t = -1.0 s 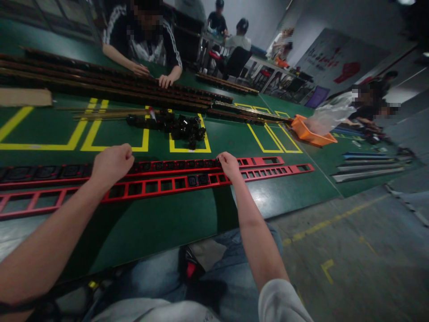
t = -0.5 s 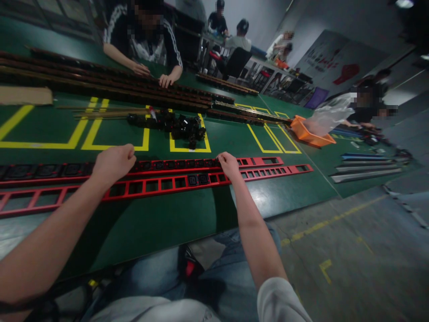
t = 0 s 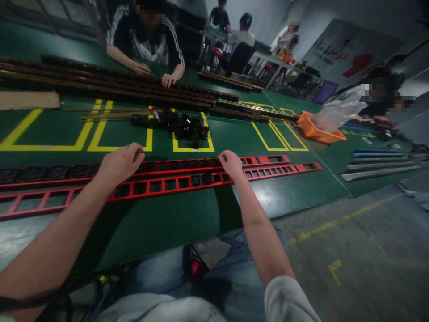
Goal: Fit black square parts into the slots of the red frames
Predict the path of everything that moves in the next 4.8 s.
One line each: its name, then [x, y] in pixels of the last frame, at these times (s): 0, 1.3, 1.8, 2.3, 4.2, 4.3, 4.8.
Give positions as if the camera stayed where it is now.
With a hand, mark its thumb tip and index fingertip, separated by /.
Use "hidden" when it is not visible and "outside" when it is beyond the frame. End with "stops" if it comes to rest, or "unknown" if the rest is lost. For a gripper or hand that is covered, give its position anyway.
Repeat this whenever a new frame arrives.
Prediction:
red slotted frame filled with black parts: [178, 165] [169, 166] [171, 166] [166, 164] [142, 164] [138, 166] [109, 166]
left hand: [146, 156]/[145, 150] [151, 173]/[150, 162] [150, 173]/[149, 160] [114, 175]/[124, 164] [59, 176]/[71, 161] [57, 178]/[64, 163] unknown
right hand: [221, 156]/[219, 158] [222, 161]/[219, 155] [221, 167]/[216, 157] [225, 165]/[220, 155] [195, 170]/[194, 157] [192, 171]/[190, 158] [175, 172]/[176, 158]

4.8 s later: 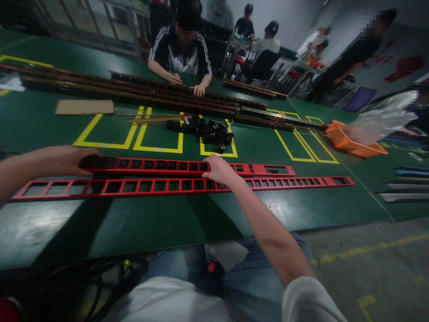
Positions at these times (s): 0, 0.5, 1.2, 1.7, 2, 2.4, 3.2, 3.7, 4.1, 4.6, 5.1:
red slotted frame filled with black parts: [161, 165] [163, 165] [169, 163] stops
black square socket part: hidden hidden [220, 151] [223, 155] [221, 159] [220, 163] [220, 158] [215, 166] stops
right hand: [202, 175]/[203, 162] [200, 176]/[200, 165] [215, 154]/[214, 149] [222, 156]/[220, 148] [221, 160]/[216, 155] [221, 160]/[215, 157] [220, 157]/[215, 149] [210, 169]/[214, 167] [209, 173]/[206, 166] [207, 171]/[207, 162] [205, 173]/[207, 163]

